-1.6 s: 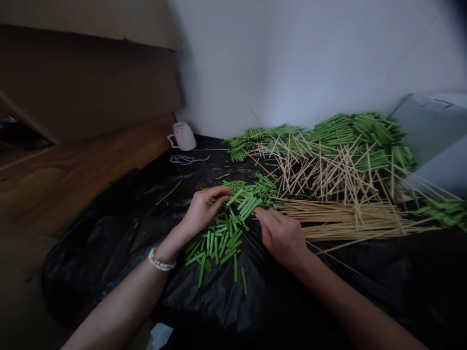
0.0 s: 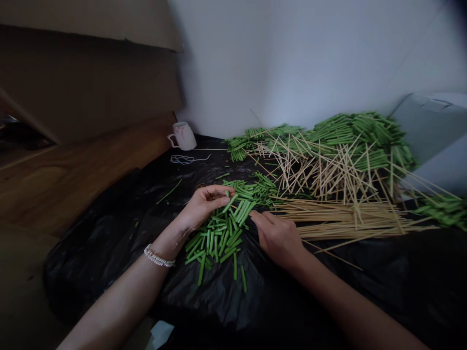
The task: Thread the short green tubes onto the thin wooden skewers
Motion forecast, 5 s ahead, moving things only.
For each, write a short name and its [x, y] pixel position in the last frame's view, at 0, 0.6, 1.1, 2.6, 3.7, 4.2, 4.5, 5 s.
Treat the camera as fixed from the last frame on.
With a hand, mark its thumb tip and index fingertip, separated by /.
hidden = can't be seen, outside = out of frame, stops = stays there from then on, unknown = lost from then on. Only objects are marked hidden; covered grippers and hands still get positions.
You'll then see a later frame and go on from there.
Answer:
left hand: [231, 201]/[233, 191] [231, 199]/[231, 190] [231, 199]/[233, 195] [231, 203]/[237, 196] [228, 198]/[229, 191] [231, 202]/[231, 196] [233, 200]/[232, 197] [234, 202]/[233, 204]

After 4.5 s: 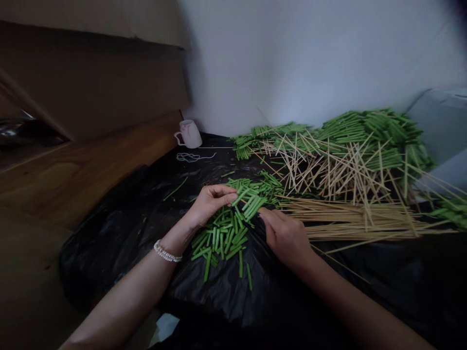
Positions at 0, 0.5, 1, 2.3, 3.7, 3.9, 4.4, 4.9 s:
wooden skewer with a row of green tubes: [257, 210] [257, 210] [258, 210] [257, 208] [254, 201] [251, 200] [252, 206] [251, 207]
short green tube: [239, 198] [239, 200] [240, 199] [248, 203] hidden hidden hidden hidden
short green tube: hidden hidden hidden [238, 195] [230, 183] [220, 179] [234, 191] [234, 193]
left hand: [239, 197]/[238, 195] [241, 200]/[239, 201] [239, 199]/[237, 202] [243, 205]/[242, 205] [237, 196]/[236, 187] [228, 186]/[229, 181] [240, 196]/[242, 197] [236, 199]/[236, 199]

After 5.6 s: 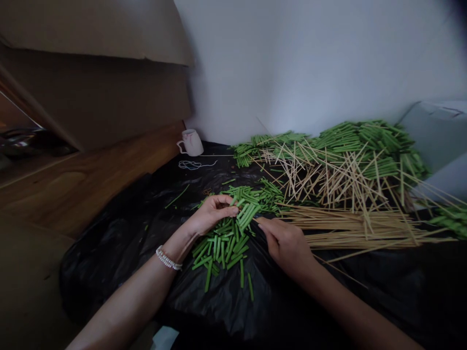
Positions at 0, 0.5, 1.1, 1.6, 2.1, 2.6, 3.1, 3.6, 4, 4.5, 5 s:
wooden skewer with a row of green tubes: [252, 218] [253, 217] [254, 216] [256, 215] [255, 216] [254, 217] [255, 214] [255, 186] hidden hidden hidden
short green tube: [236, 203] [235, 203] [237, 204] [239, 204] [238, 205] [237, 204] [238, 201] [204, 174] hidden hidden hidden
left hand: [239, 211]/[237, 211] [240, 210]/[239, 210] [239, 206]/[238, 209] [238, 204]/[241, 209] [238, 207]/[239, 213] [238, 206]/[238, 212] [239, 205]/[240, 212] [205, 177]/[209, 179] [214, 181]/[223, 181] [221, 187]/[227, 185] [228, 190]/[230, 191]
right hand: [266, 228]/[254, 221] [267, 228]/[256, 218] [268, 226]/[256, 217] [271, 225]/[259, 215] [270, 227]/[257, 219] [268, 226]/[255, 218] [268, 225]/[257, 215] [303, 199]/[295, 193] [310, 185]/[309, 191] [305, 191]/[302, 184] [315, 190]/[305, 184]

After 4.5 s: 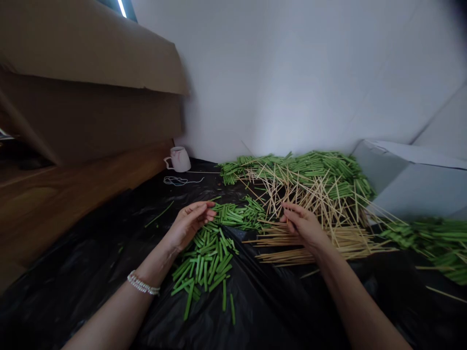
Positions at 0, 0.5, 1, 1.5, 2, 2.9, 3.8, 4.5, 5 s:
thin wooden skewer: hidden hidden hidden [281, 233] [246, 251] [243, 232] [242, 233] stops
left hand: [208, 206]/[214, 204] [215, 209]/[217, 210] [218, 214]/[219, 217] [219, 214]/[220, 217] [224, 233]/[222, 237] [230, 229]/[231, 227] [232, 231]/[237, 230] [232, 231]/[236, 232] [234, 235]/[236, 237]
right hand: [283, 210]/[282, 203] [292, 209]/[284, 203] [270, 226]/[266, 228] [264, 232]/[265, 238] [243, 259]/[227, 250] [256, 241]/[245, 229] [254, 242]/[243, 229] stops

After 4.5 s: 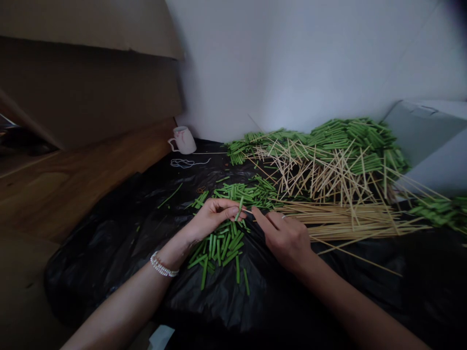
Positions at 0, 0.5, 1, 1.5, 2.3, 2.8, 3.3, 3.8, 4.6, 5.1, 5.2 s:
short green tube: [239, 209] [242, 210] [245, 209] [235, 195] [245, 209] [251, 208] [252, 208] [254, 207] [253, 210] stops
short green tube: hidden hidden hidden hidden hidden hidden hidden [240, 230] [229, 197] [230, 199] [231, 200]
left hand: [242, 210]/[246, 211] [244, 214]/[246, 216] [236, 202]/[235, 201] [234, 201]/[234, 198] [246, 216]/[245, 216] [248, 223]/[242, 220] [241, 239]/[241, 235] [245, 227]/[247, 226] [231, 198]/[232, 191] [231, 199]/[234, 193] [232, 200]/[234, 194]

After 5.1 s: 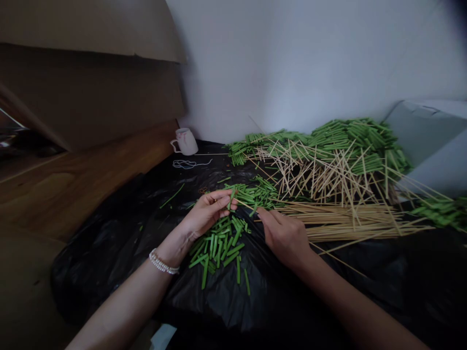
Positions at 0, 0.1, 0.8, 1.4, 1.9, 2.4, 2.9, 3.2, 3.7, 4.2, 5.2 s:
short green tube: [231, 199] [231, 200] [232, 200] [234, 201] [234, 206] [235, 210] [244, 213] [253, 207] [255, 203] [251, 208] [251, 209]
left hand: [232, 199]/[235, 193] [233, 199]/[235, 194] [232, 200]/[235, 196] [234, 201]/[236, 196] [237, 204]/[237, 204] [239, 206]/[238, 207] [245, 214]/[244, 212] [247, 231]/[235, 228] [241, 212]/[239, 212] [231, 198]/[236, 191] [232, 200]/[237, 196]
right hand: [266, 219]/[257, 209] [266, 219]/[257, 209] [266, 220]/[256, 210] [265, 221]/[255, 212] [264, 221]/[254, 214] [262, 222]/[252, 216] [259, 222]/[249, 217] [268, 217]/[258, 209] [269, 216]/[260, 206] [267, 219]/[257, 211] [267, 221]/[257, 210]

